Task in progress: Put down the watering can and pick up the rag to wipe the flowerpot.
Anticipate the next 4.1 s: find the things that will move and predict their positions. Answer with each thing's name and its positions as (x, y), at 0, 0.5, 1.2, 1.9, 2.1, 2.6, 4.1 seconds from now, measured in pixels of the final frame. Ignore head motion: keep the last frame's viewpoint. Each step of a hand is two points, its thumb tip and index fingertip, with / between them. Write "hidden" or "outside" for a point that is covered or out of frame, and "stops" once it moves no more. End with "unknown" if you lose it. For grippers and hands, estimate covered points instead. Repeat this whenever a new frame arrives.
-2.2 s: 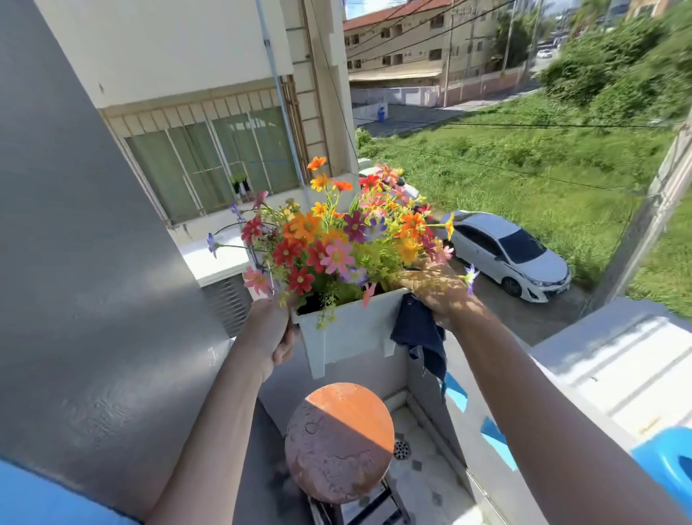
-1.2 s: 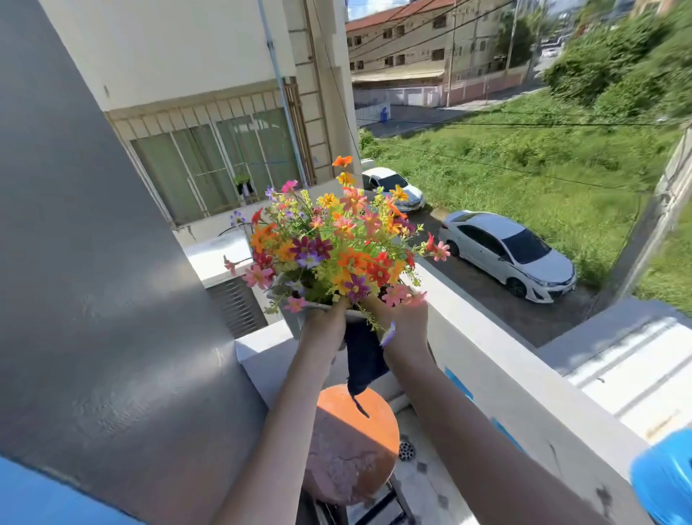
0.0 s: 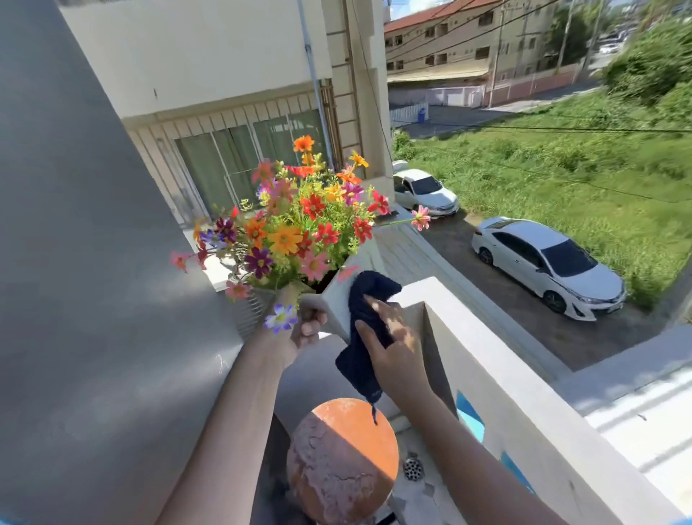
white flowerpot with colorful flowers: (308, 254) (312, 252) (297, 257) (316, 261) (315, 259) (313, 257) (318, 287)
dark blue rag: (365, 330) (361, 332) (375, 329) (386, 294) (385, 315) (369, 311) (401, 320)
left hand: (305, 297)/(319, 308) (327, 297)/(337, 310) (310, 305)/(325, 309) (321, 301)/(329, 311) (320, 300)/(323, 307) (318, 305)/(325, 313) (272, 303)/(272, 332)
right hand: (361, 322)/(363, 300) (366, 295)/(372, 275) (377, 316)/(370, 294) (390, 273)/(389, 256) (391, 290)/(393, 272) (368, 281)/(374, 262) (368, 278)/(377, 285)

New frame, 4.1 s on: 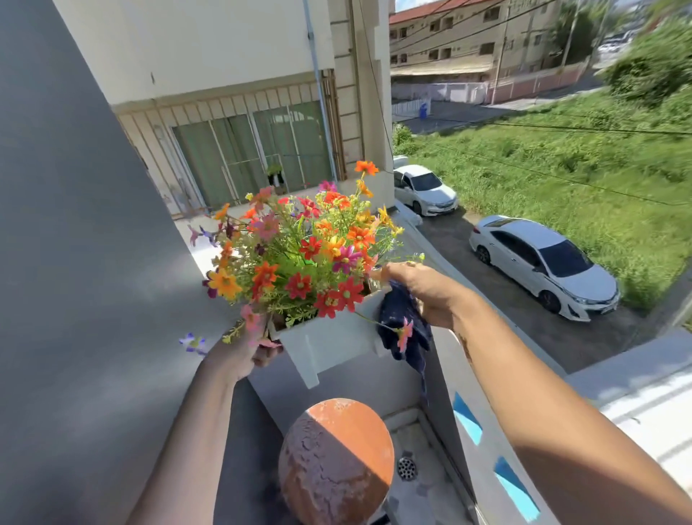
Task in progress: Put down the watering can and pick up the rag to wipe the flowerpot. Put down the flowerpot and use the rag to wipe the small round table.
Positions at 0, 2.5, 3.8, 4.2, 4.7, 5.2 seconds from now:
white flowerpot with colorful flowers: (316, 287) (277, 308) (267, 345) (273, 341) (281, 342) (277, 346)
dark blue rag: (404, 325) (334, 375) (318, 418) (309, 472) (345, 426) (360, 467)
left hand: (266, 303)/(266, 334) (284, 345)/(290, 344) (268, 372)/(277, 371) (272, 370)/(281, 368) (280, 368)/(286, 367) (278, 370)/(282, 369)
right hand: (370, 279)/(379, 286) (351, 372)/(348, 373) (322, 437)/(311, 418) (326, 499)/(312, 478) (345, 456)/(339, 436) (369, 500)/(362, 475)

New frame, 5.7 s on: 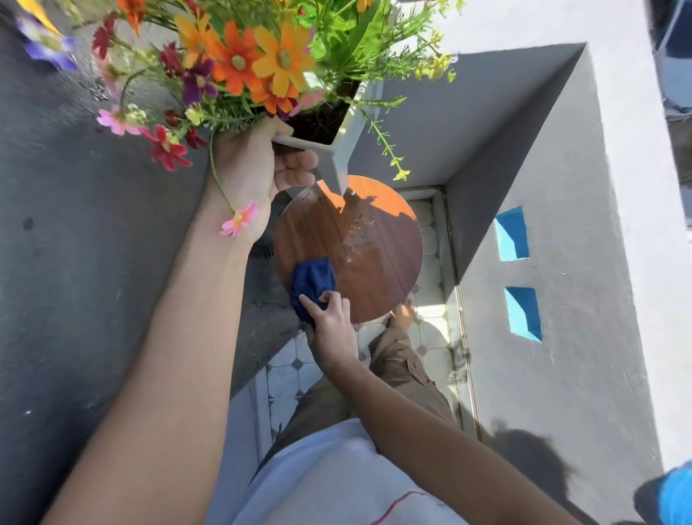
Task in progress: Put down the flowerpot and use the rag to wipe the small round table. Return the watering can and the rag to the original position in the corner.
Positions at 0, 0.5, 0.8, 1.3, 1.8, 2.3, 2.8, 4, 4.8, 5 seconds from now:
white flowerpot with colorful flowers: (283, 70) (260, 60) (252, 61) (240, 50) (240, 45) (265, 62) (285, 100) (359, 235) (356, 241) (356, 241)
dark blue rag: (313, 285) (397, 202) (289, 265) (370, 183) (277, 231) (313, 244) (392, 203) (451, 318) (640, 415) outside
left hand: (279, 131)/(291, 133) (261, 117)/(273, 119) (250, 111)/(268, 114) (245, 106)/(256, 106) (236, 96)/(256, 102) (261, 120)/(278, 125) (282, 169)/(299, 173) (375, 286)/(407, 295) (547, 348)/(553, 373) outside
right hand: (314, 325)/(306, 296) (401, 234)/(399, 211) (304, 299)/(290, 276) (371, 195)/(372, 174) (294, 255)/(281, 237) (325, 281)/(314, 258) (394, 234)/(392, 211) (458, 309)/(456, 302) (667, 416)/(683, 383) outside

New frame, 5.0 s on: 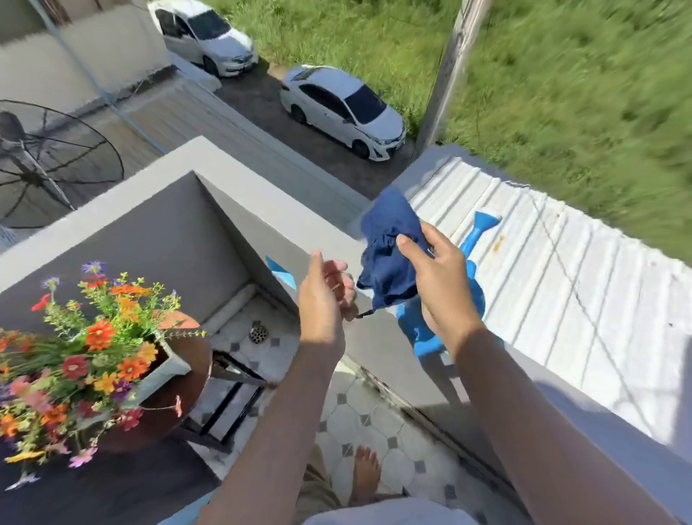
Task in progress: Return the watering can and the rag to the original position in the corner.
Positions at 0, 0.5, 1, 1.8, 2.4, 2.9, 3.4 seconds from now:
dark blue rag: (389, 249) (610, 339) (576, 330) (325, 285) (294, 319) (304, 335) (283, 324)
blue watering can: (438, 312) (436, 296) (425, 293) (273, 316) (267, 324) (264, 327) (261, 326)
left hand: (322, 252)/(347, 270) (490, 263)/(503, 285) (473, 267)/(488, 272) (281, 288)/(276, 296) unknown
right hand: (400, 240)/(401, 224) (624, 322)/(625, 314) (590, 312)/(592, 295) (323, 266)/(323, 258) (288, 312)/(297, 307) (301, 331)/(303, 325) (286, 320)/(283, 314)

